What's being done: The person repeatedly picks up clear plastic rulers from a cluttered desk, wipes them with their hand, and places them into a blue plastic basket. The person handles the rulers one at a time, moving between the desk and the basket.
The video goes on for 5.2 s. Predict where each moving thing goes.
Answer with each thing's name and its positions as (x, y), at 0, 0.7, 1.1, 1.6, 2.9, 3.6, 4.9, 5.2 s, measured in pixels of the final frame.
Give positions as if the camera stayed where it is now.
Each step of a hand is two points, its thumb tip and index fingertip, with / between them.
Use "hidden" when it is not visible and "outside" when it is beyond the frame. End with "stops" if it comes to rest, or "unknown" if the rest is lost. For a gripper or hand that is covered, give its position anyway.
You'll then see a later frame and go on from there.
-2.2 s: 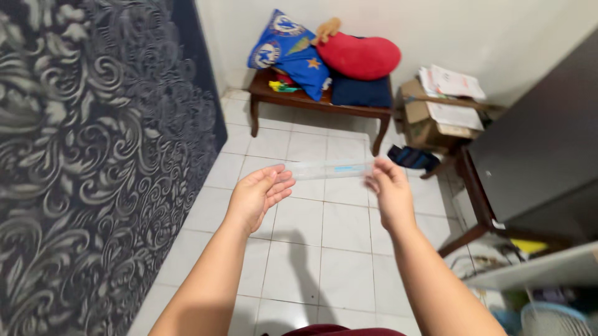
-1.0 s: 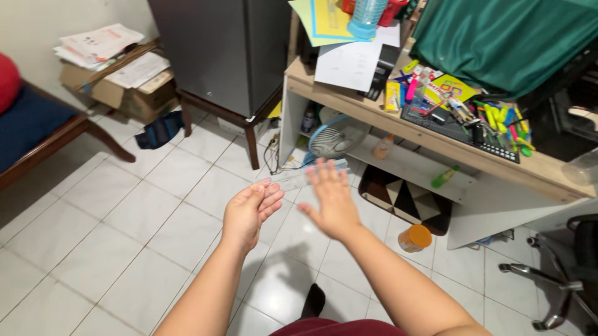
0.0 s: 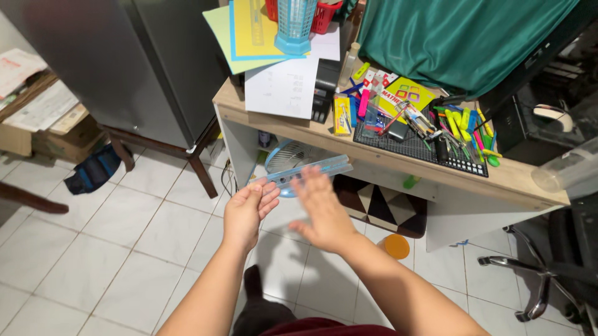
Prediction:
short clear ruler with blue print: (306, 174) (294, 106) (319, 100) (361, 123) (450, 131) (421, 84) outside outside
left hand: (256, 186)/(266, 182) (256, 102)/(266, 104) (279, 85)/(286, 88) (326, 126)/(333, 115) (421, 127)/(423, 128) (383, 99)/(379, 103) (303, 24)/outside (304, 28)/(275, 1)
right hand: (292, 226)/(299, 182) (290, 126)/(298, 98) (373, 105)/(358, 112) (406, 126)/(409, 123) (469, 137)/(490, 116) (427, 83)/(414, 71) outside outside

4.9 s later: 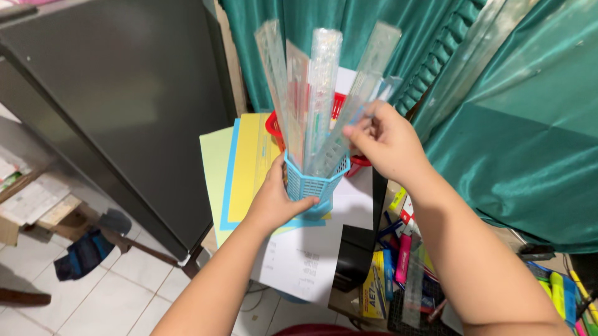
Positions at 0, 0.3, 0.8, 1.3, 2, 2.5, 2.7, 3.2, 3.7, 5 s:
short clear ruler with blue print: (356, 126) (326, 134) (362, 117) (350, 138) (352, 150) hidden hidden hidden hidden hidden
long clear stencil ruler in a plastic sleeve: (414, 282) (414, 282) (414, 282) (414, 282) (414, 282) (414, 282) (414, 282) (414, 282) (423, 272) outside
left hand: (320, 201)/(287, 149) (322, 201)/(284, 154) (317, 203)/(283, 158) (318, 202)/(283, 156) (319, 203)/(286, 157) (317, 207)/(287, 172) (315, 215)/(283, 199) (431, 302)/(420, 293) (435, 303)/(419, 278) outside
right hand: (348, 130)/(357, 117) (329, 130)/(339, 123) (360, 117)/(379, 88) (347, 141)/(369, 104) (324, 156)/(357, 142) (378, 186)/(393, 159) (428, 205)/(432, 190) (469, 273)/(465, 260) (495, 295)/(492, 286) outside

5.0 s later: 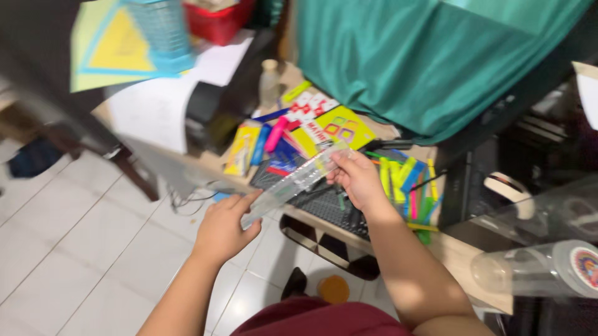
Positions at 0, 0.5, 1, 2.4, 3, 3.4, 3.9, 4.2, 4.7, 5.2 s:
long clear stencil ruler in a plastic sleeve: (294, 184) (204, 305) (232, 312) (412, 295) (425, 298) (406, 294) outside outside outside outside
left hand: (259, 226)/(257, 196) outside outside (408, 260)/(410, 251) (435, 319)/(430, 320) outside outside outside outside outside
right hand: (339, 156)/(333, 158) (220, 298)/(218, 296) outside (438, 328)/(429, 322) (434, 295)/(429, 291) (425, 248)/(421, 247) (338, 293)/(340, 263) outside outside outside

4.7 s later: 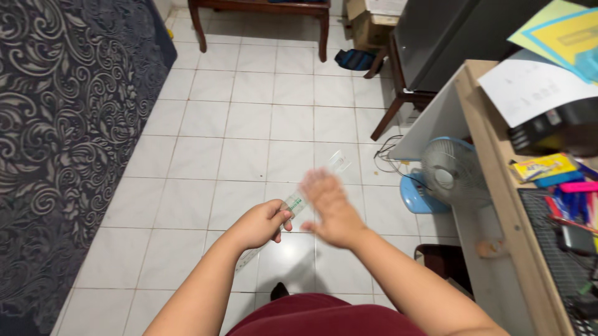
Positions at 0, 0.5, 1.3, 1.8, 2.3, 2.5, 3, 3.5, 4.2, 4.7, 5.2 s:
long clear stencil ruler in a plastic sleeve: (292, 206) (265, 177) (307, 81) (336, 63) (351, 63) (356, 66) (398, 105) (447, 147) (515, 161) (569, 164) outside
left hand: (289, 211)/(289, 221) (261, 183)/(262, 192) (303, 85)/(305, 93) (325, 56)/(335, 55) (339, 60)/(354, 50) (346, 70)/(361, 64) (385, 106)/(403, 100) (434, 150)/(454, 143) (502, 164)/(522, 157) (560, 168)/(580, 162) (583, 200)/outside
right hand: (303, 226)/(303, 183) (313, 137)/(324, 112) (354, 53)/(364, 43) (384, 52)/(384, 57) (396, 74)/(411, 82) (389, 83)/(429, 81) (387, 126)/(428, 116) (432, 165)/(478, 152) (478, 176)/(521, 162) (547, 172)/(592, 166) outside

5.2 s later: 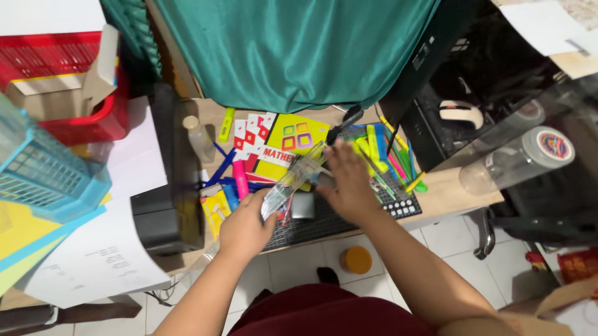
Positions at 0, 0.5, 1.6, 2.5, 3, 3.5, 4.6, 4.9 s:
long clear stencil ruler in a plastic sleeve: (278, 194) (316, 185) (310, 192) (303, 167) (278, 140) (266, 144) (290, 191) (284, 204)
left hand: (277, 214)/(268, 190) (322, 201)/(308, 179) (311, 212)/(302, 193) (295, 209)/(291, 204) (262, 197)/(254, 191) (270, 212)/(234, 196) (312, 191)/(286, 174) (315, 190)/(290, 172)
right hand: (318, 187)/(329, 149) (360, 153)/(372, 123) (343, 142)/(339, 133) (315, 96)/(315, 91) (308, 67)/(301, 68) (289, 74)/(286, 68) (357, 108)/(327, 84) (341, 142)/(313, 115)

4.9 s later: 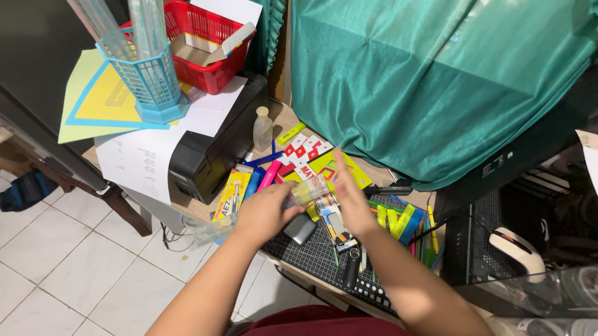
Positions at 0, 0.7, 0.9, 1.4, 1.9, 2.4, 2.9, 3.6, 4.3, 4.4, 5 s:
long clear stencil ruler in a plastic sleeve: (271, 205) (282, 193) (284, 180) (182, 173) (44, 219) (83, 169) (179, 25) outside outside outside outside
left hand: (303, 211)/(293, 184) (276, 219)/(263, 192) (246, 224)/(237, 210) (142, 228)/(155, 219) outside/(9, 287) (18, 243)/(35, 238) (82, 118)/(89, 110) (141, 93)/(111, 36) (138, 98)/(127, 54) stops
right hand: (340, 180)/(338, 151) (339, 161)/(336, 158) (339, 143)/(336, 143) (199, 178)/(212, 148) (75, 200)/(101, 162) (69, 189)/(77, 191) (159, 46)/(161, 41) (173, 10)/outside (137, 44)/(160, 3) (134, 42)/(151, 13) (127, 27)/(140, 29)

